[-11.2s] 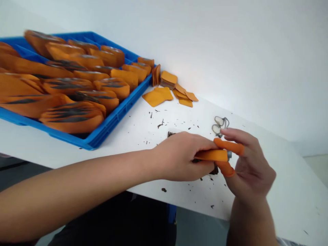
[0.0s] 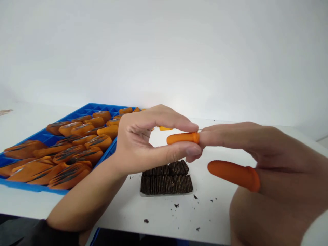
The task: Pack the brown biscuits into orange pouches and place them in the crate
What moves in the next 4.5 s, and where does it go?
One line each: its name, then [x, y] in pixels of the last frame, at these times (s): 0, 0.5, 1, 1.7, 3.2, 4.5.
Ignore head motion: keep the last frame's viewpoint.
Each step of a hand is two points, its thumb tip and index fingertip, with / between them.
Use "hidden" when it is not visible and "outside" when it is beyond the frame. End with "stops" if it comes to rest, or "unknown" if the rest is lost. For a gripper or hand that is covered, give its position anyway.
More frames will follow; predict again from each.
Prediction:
left hand: [200, 151]/[206, 132] [190, 149]/[202, 126] [185, 146]/[197, 121] [182, 146]/[183, 126] [161, 130]/[174, 109] [154, 124]/[163, 121]

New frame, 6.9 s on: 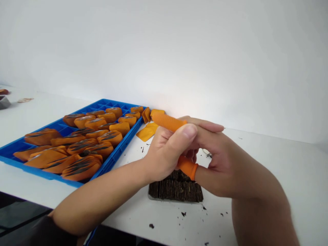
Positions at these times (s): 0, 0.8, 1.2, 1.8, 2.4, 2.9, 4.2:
left hand: [195, 124]/[222, 137] [179, 149]/[211, 139] [194, 150]/[230, 133] [235, 179]/[224, 140] [226, 178]/[213, 150] [211, 183]/[207, 153] [211, 174]/[206, 151]
right hand: [185, 163]/[169, 156] [186, 179]/[178, 187] [193, 190]/[184, 176] [184, 143]/[201, 94] [181, 152]/[182, 110] [180, 149]/[180, 108] [185, 149]/[181, 103]

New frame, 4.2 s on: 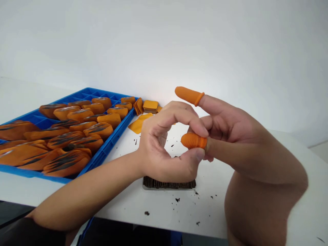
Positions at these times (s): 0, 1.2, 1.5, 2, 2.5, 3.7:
orange pouch: [138, 124] [138, 124] [138, 124] [145, 120] [133, 124] [227, 80]
left hand: [207, 162]/[204, 140] [227, 155]/[212, 145] [192, 113]/[191, 111] [156, 124]/[151, 120] [157, 112]/[152, 112] [215, 104]/[200, 62]
right hand: [181, 138]/[176, 89] [176, 123]/[179, 92] [191, 105]/[190, 104] [219, 98]/[222, 99] [224, 91]/[224, 104] [217, 100]/[223, 97]

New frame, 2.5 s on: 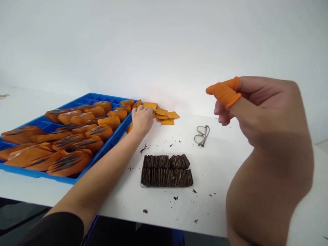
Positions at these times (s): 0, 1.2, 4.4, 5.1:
orange pouch: [132, 126] hidden [161, 132] [167, 116]
left hand: [155, 113]/[151, 114] [191, 102]/[179, 64] [175, 164]/[193, 124] [169, 126]/[184, 111]
right hand: [208, 89]/[210, 101] [198, 98]/[201, 95] [203, 141]/[192, 145] [181, 132]/[172, 135]

